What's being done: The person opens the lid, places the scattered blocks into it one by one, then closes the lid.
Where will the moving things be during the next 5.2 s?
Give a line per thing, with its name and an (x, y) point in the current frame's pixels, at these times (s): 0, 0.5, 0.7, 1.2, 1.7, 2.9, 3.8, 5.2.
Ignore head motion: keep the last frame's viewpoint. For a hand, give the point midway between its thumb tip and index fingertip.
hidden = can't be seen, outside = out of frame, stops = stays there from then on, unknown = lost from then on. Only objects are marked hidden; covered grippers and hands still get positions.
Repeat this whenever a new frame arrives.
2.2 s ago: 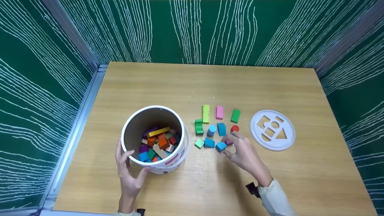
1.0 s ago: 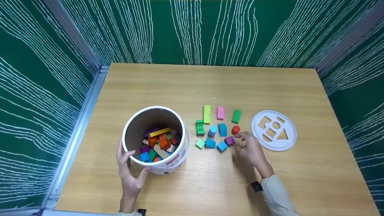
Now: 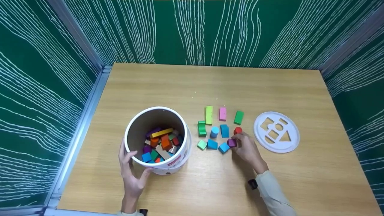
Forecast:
purple cube block: (232, 143) (235, 146) (236, 148) (238, 149) (239, 154) (233, 160) (223, 155) (198, 134)
right hand: (240, 142) (244, 146) (245, 148) (247, 148) (246, 152) (239, 159) (227, 153) (203, 135)

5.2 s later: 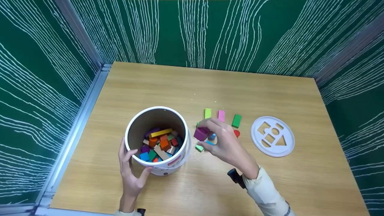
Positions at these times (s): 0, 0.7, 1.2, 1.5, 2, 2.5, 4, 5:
purple cube block: (201, 134) (192, 129) (183, 129) (178, 130) (172, 133) (170, 134) (167, 133) (150, 146)
right hand: (204, 135) (194, 131) (186, 132) (181, 133) (175, 136) (174, 136) (172, 135) (193, 134)

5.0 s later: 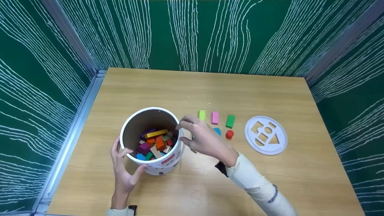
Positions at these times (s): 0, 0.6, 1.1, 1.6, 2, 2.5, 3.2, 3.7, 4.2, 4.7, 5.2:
right hand: (185, 135) (207, 138) (213, 143) (219, 146) (221, 147) (222, 148) (221, 150) (221, 155) stops

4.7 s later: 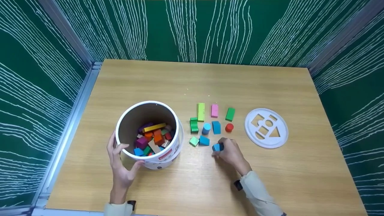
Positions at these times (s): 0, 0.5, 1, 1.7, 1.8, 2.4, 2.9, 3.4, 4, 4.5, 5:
blue cube block: (217, 148) (217, 147) (219, 146) (219, 142) (219, 142) (219, 139) (217, 136) (214, 134) (209, 131) (204, 129) (196, 126)
right hand: (222, 147) (223, 146) (224, 145) (224, 142) (224, 141) (224, 139) (222, 136) (219, 133) (216, 130) (210, 128) (201, 127)

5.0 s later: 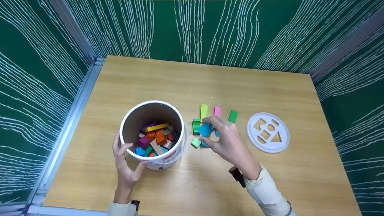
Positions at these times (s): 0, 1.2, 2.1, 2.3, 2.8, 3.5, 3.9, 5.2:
blue cube block: (205, 130) (181, 128) (170, 130) (168, 130) hidden hidden hidden hidden
right hand: (208, 130) (184, 128) (172, 131) (170, 131) (170, 132) (172, 135) (176, 135) (201, 137)

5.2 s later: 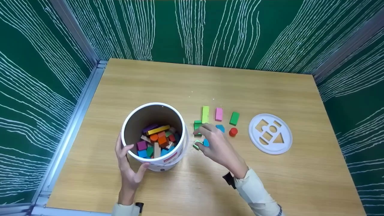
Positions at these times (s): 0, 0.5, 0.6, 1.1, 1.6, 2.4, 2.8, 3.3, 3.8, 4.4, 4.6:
right hand: (202, 139) (207, 141) (208, 141) (211, 142) (212, 142) (211, 143) (213, 143) (213, 144) stops

